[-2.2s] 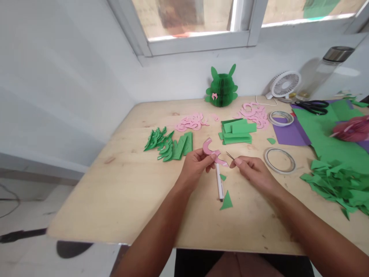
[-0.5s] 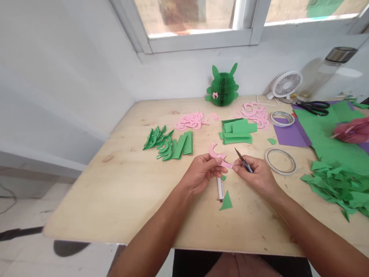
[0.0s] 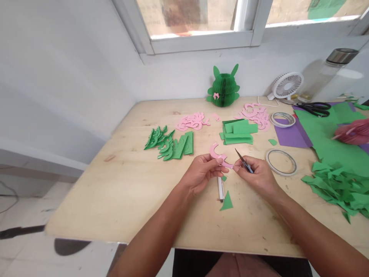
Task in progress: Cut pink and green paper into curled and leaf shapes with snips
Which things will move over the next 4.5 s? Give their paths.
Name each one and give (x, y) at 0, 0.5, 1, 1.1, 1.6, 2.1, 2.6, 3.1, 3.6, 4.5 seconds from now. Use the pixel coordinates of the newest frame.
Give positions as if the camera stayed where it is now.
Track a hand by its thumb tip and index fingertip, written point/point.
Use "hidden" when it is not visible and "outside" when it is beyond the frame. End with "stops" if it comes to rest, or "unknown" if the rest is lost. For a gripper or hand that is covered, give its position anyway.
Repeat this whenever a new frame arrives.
small thread snips: (244, 161) (237, 158) (231, 164) (232, 163) (239, 165) stops
right hand: (234, 167)/(236, 172) (240, 159)/(238, 174) (232, 166)/(229, 176) (231, 166)/(227, 174) (233, 167)/(228, 168) (233, 169)/(229, 172) (233, 168)/(230, 172) (231, 168)/(229, 172) stops

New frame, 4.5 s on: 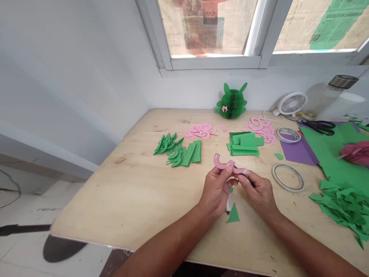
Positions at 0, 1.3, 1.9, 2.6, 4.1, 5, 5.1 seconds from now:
small thread snips: (245, 177) (253, 171) (249, 171) (247, 171) (246, 176) stops
pink curled paper template: (229, 165) (242, 177) (244, 181) (246, 189) (228, 220) stops
green curled paper cutout: hidden hidden hidden (234, 170) (217, 189) (196, 183) (197, 181)
left hand: (233, 168)/(233, 167) (241, 174)/(238, 178) (236, 168)/(231, 173) (235, 168)/(229, 170) (212, 185)/(205, 185) (186, 189)/(186, 186) (190, 183)/(190, 181)
right hand: (239, 176)/(238, 185) (242, 175)/(245, 181) (239, 176)/(242, 182) (237, 179)/(243, 184) (240, 185)/(237, 186) stops

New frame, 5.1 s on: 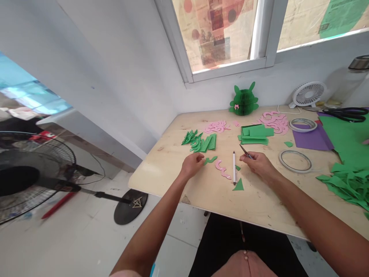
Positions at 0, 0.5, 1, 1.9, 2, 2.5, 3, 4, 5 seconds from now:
small thread snips: (246, 153) (245, 153) (245, 153) (241, 158) (241, 159) (240, 160) (236, 156) (238, 165) (238, 160)
green curled paper cutout: (209, 160) (211, 160) (208, 162) (231, 170) (231, 170) (230, 171) (230, 169) stops
left hand: (205, 161)/(205, 160) (207, 162)/(207, 160) (205, 163)/(206, 162) (232, 169)/(227, 165) (232, 166)/(229, 162) (232, 163)/(230, 166) (231, 161)/(229, 163) stops
right hand: (239, 157)/(241, 161) (238, 157)/(239, 161) (238, 157)/(240, 161) (233, 164)/(236, 168) (232, 164)/(236, 168) (231, 166)/(236, 171) (234, 161)/(234, 168) (234, 158)/(240, 174) (237, 156)/(235, 169)

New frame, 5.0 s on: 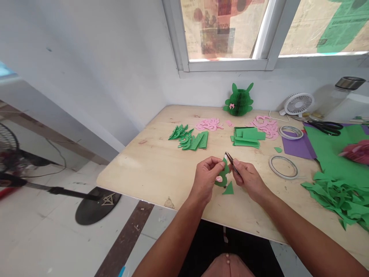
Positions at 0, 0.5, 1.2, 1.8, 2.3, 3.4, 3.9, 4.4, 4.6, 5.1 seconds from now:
left hand: (228, 163)/(224, 166) (228, 164)/(224, 168) (223, 159)/(221, 163) stops
right hand: (233, 159)/(229, 173) (232, 161)/(231, 176) (230, 162)/(236, 179) (230, 164)/(231, 177) (230, 163)/(230, 176) (230, 163)/(235, 179) (230, 163)/(235, 178) (230, 163)/(229, 177) stops

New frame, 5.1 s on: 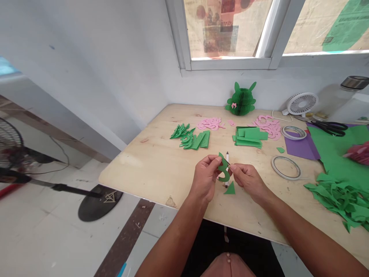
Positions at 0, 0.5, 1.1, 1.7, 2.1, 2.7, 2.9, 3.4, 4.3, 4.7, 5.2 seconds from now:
small thread snips: (230, 165) (230, 166) (230, 166) (231, 166) (230, 165) (230, 163) (228, 164) (222, 179) (220, 182) stops
green curled paper cutout: (224, 167) (224, 168) (224, 169) (225, 170) (225, 170) (226, 171) (217, 174) (197, 176) stops
left hand: (223, 159)/(220, 161) (224, 157)/(220, 161) (224, 157)/(220, 162) (223, 156)/(220, 162) (224, 157)/(221, 161) (223, 160)/(220, 164) (221, 162)/(217, 166) (211, 175)/(208, 174) (213, 179)/(212, 180) stops
right hand: (230, 165)/(229, 179) (230, 165)/(229, 178) (230, 164)/(228, 178) (230, 165)/(229, 179) (231, 164)/(229, 178) (231, 164)/(228, 176) (230, 165)/(229, 180) (223, 178)/(226, 194) (221, 181)/(226, 198) stops

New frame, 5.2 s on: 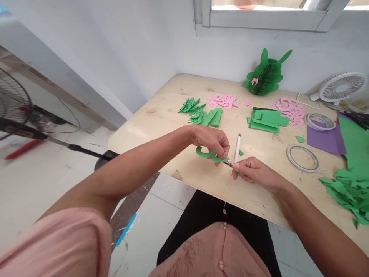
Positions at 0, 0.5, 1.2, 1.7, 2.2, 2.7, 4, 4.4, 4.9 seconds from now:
small thread snips: (231, 165) (231, 165) (230, 165) (230, 165) (231, 165) (246, 153) (259, 144) stops
green curled paper cutout: (212, 155) (212, 155) (212, 155) (212, 156) (211, 153) (212, 151) (232, 160) (233, 160) (222, 151)
left hand: (224, 161)/(222, 161) (224, 161)/(223, 162) (225, 162)/(223, 162) (223, 161)/(224, 162) (223, 158)/(223, 159) (226, 148)/(223, 149) (227, 168)/(228, 161) (224, 162)/(226, 163) (214, 154)/(217, 155)
right hand: (232, 164)/(235, 182) (232, 164)/(235, 181) (231, 164)/(234, 182) (231, 165)/(235, 181) (232, 165)/(236, 181) (243, 149)/(237, 162) (247, 149)/(250, 153) (246, 149)/(250, 153) (248, 147)/(249, 150)

